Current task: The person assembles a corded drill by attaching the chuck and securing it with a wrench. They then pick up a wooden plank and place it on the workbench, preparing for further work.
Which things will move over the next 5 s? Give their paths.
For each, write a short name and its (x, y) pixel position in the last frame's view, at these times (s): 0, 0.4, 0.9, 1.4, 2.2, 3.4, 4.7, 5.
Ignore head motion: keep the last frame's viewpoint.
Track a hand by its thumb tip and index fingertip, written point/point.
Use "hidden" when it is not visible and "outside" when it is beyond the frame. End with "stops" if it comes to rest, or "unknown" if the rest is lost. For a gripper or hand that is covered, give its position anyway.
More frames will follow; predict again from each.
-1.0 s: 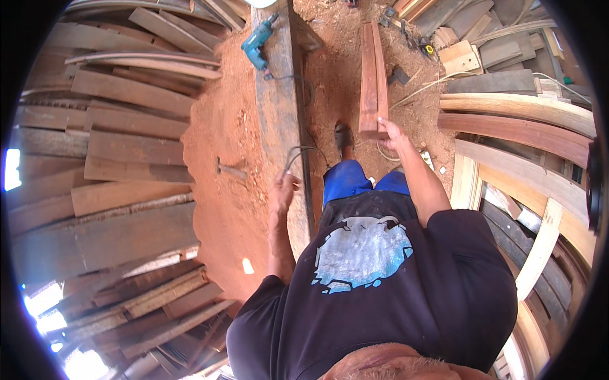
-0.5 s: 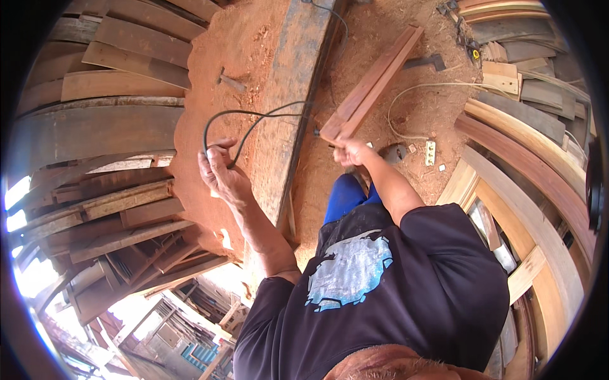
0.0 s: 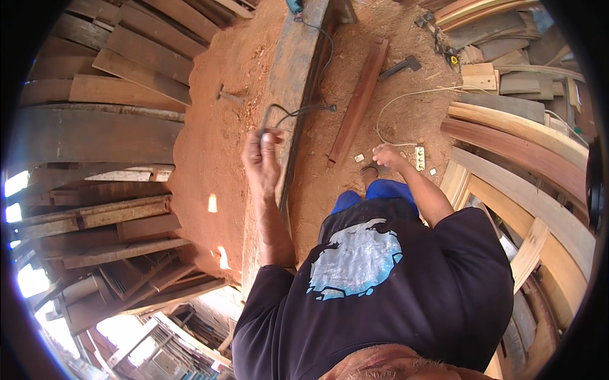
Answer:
black drill cord with plug: (281, 114) (351, 143) (375, 167) (362, 155) (350, 113) (390, 79) (376, 85) (376, 85)
cream power strip: (420, 159) (420, 159) (420, 159) (420, 159) (419, 159) (388, 134) (433, 161) (433, 161)
left hand: (270, 133)/(275, 133) (357, 199)/(356, 193) (305, 164)/(302, 163) (323, 144)/(322, 136) (330, 139)/(327, 134) (408, 113)/(406, 124) (299, 55)/(293, 54) (301, 55)/(287, 48)
right hand: (367, 156)/(371, 157) (393, 124)/(374, 134) (470, 176)/(468, 177) (430, 175)/(429, 172) (414, 157)/(420, 162) (411, 132)/(410, 137) (408, 155)/(407, 155) (379, 118)/(380, 123)

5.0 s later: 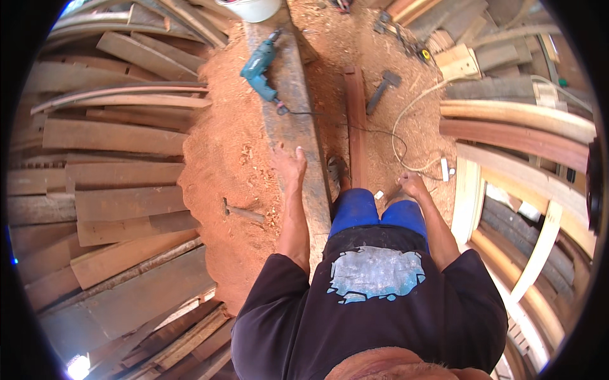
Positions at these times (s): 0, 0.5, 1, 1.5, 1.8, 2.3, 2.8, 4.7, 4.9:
teal corded drill: (258, 66) (256, 67) (273, 67) (436, 125) (476, 160) (457, 155) (449, 102) (446, 73) (446, 72)
black drill cord with plug: (376, 131) (376, 131) (376, 131) (376, 131) (376, 131) (448, 214) (466, 169) (467, 148) (463, 150)
left hand: (298, 149)/(278, 144) (319, 152)/(290, 145) (323, 154)/(292, 144) (309, 150)/(279, 139) (301, 146)/(278, 142) (288, 130)/(277, 127) (292, 132)/(281, 128) (303, 125)/(270, 113) (302, 123)/(270, 112)
right hand: (399, 178)/(401, 181) (264, 102)/(279, 83) (304, 90)/(310, 78) (440, 154)/(443, 152) (467, 180)/(469, 184) (451, 173)/(454, 180) (451, 126)/(454, 130) (453, 99)/(457, 104) (451, 100)/(455, 105)

